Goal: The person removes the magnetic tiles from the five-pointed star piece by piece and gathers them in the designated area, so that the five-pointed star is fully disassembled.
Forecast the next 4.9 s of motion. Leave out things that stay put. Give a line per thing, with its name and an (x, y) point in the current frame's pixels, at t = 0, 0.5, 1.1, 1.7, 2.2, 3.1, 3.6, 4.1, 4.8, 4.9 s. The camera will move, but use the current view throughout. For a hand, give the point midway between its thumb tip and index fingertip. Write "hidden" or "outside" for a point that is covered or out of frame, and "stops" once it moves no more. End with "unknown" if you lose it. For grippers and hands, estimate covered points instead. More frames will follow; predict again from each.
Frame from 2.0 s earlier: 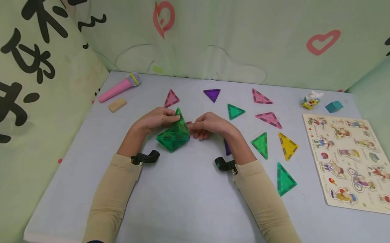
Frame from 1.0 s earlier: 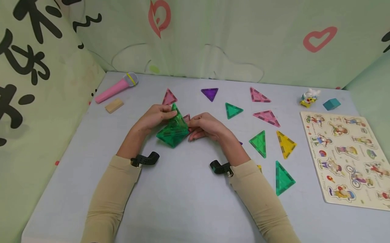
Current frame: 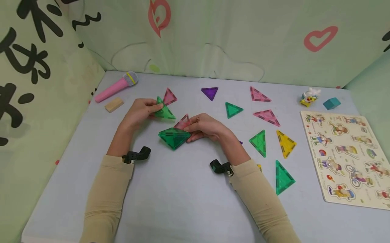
green translucent triangle tile: (164, 111) (147, 110) (149, 111) (146, 109) stops
pink translucent triangle tile: (183, 124) (183, 123) (183, 123) (183, 121) (184, 119) (182, 118) (181, 116) (180, 112) stops
left hand: (168, 107) (149, 104) (150, 106) (180, 123) (183, 123) (182, 121) (181, 119) (181, 116) (181, 117) (182, 120)

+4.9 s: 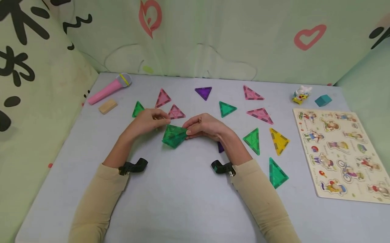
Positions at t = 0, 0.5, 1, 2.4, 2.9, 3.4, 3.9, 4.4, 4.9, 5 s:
teal-green translucent triangle tile: (174, 138) (174, 133) (172, 129) (173, 134) (155, 138) (139, 132) (136, 131) (129, 133) stops
purple translucent triangle tile: hidden hidden hidden (178, 134) (179, 134) (179, 136) (179, 136) (180, 138) (181, 142) (181, 143)
left hand: (175, 120) (173, 130) (172, 129) (169, 131) (152, 131) (137, 128) (134, 124) (169, 125) (175, 132) (175, 132)

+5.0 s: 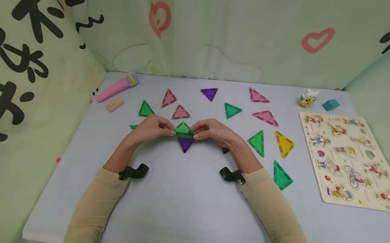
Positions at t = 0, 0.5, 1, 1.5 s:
light green translucent triangle tile: (183, 130) (180, 127) (166, 116) (171, 128)
left hand: (180, 132) (176, 126) (162, 119) (168, 128)

